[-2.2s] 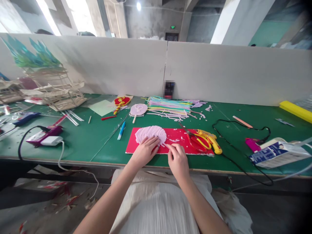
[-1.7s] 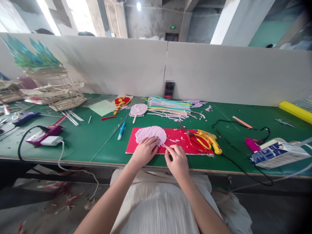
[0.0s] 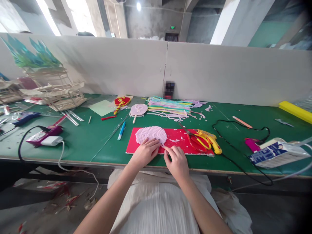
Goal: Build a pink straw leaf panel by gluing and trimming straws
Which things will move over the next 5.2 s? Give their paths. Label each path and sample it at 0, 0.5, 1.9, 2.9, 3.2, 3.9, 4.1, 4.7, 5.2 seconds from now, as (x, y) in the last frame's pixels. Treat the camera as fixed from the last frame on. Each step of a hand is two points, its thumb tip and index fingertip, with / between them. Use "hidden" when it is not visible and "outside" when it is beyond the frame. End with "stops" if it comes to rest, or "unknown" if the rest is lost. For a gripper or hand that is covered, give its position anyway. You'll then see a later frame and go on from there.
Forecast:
red and yellow scissors: (197, 139) (197, 139) (197, 139) (197, 139) (197, 139) (197, 139) (197, 139) (202, 140) (206, 140)
yellow hot glue gun: (211, 138) (211, 138) (211, 138) (211, 138) (209, 136) (214, 132) stops
right hand: (167, 152)/(164, 148) (167, 152)/(164, 148) (167, 151)/(164, 148) (167, 151)/(164, 146) (201, 141)/(200, 137) (209, 133)/(210, 132) (180, 136)/(177, 138) (184, 132)/(182, 128) (194, 136)/(194, 131)

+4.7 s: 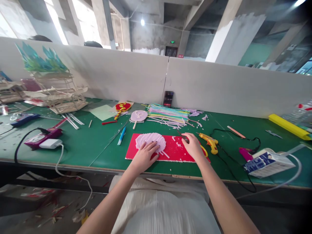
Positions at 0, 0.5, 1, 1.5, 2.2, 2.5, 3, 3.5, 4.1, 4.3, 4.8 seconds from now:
pink straw leaf panel: (151, 142) (151, 142) (151, 142) (151, 142) (151, 142) (151, 142) (151, 142) (151, 142) (157, 136) (164, 134) (172, 137)
red and yellow scissors: (199, 148) (202, 148) (206, 149) stops
left hand: (158, 155)/(161, 147) (156, 153)/(159, 146) (153, 150)/(158, 145) unknown
right hand: (182, 140)/(181, 136) (192, 143)/(192, 139) (168, 143)/(165, 141) (179, 134)/(177, 131) (180, 137)/(178, 139) (180, 142)/(177, 145) (182, 136)/(181, 139) (172, 139)/(172, 137) (167, 135)/(167, 135) (175, 130)/(172, 131) (181, 130)/(173, 130)

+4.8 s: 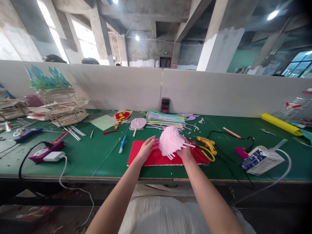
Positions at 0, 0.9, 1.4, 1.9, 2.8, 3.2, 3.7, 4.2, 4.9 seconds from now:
pink straw leaf panel: (171, 141) (160, 143) (159, 144) (160, 144) (165, 139) (162, 139) (162, 142) stops
left hand: (154, 139)/(156, 137) (151, 139)/(153, 139) (150, 139)/(153, 137) (152, 139)/(154, 139) (161, 147)/(159, 143) (159, 145)/(159, 140) (153, 138)/(154, 141) (150, 138)/(150, 139) (149, 137)/(150, 139)
right hand: (179, 134)/(172, 135) (170, 139)/(168, 138) (167, 142)/(165, 140) (168, 141)/(166, 141) (172, 139)/(173, 138) (172, 138)/(170, 138) (168, 140)/(169, 139) stops

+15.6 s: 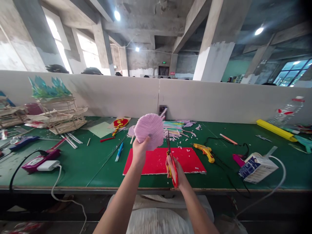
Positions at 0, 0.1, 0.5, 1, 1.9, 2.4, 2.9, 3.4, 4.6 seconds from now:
pink straw leaf panel: (149, 131) (149, 134) (165, 153) (165, 151) (148, 122) (154, 131) (156, 133) stops
red and yellow scissors: (171, 164) (172, 162) (189, 157) (189, 159) (174, 161) (173, 163) stops
left hand: (151, 136)/(147, 133) (149, 136)/(146, 133) (160, 149)/(162, 147) (156, 144)/(158, 143) (144, 123)/(142, 121) (150, 130)/(148, 128) (152, 132)/(150, 130) (152, 133)/(151, 131) (153, 135)/(151, 132)
right hand: (168, 156)/(166, 164) (169, 155)/(167, 164) (176, 154)/(174, 149) (174, 156)/(177, 149) (170, 152)/(170, 158) (169, 153)/(167, 162) unknown

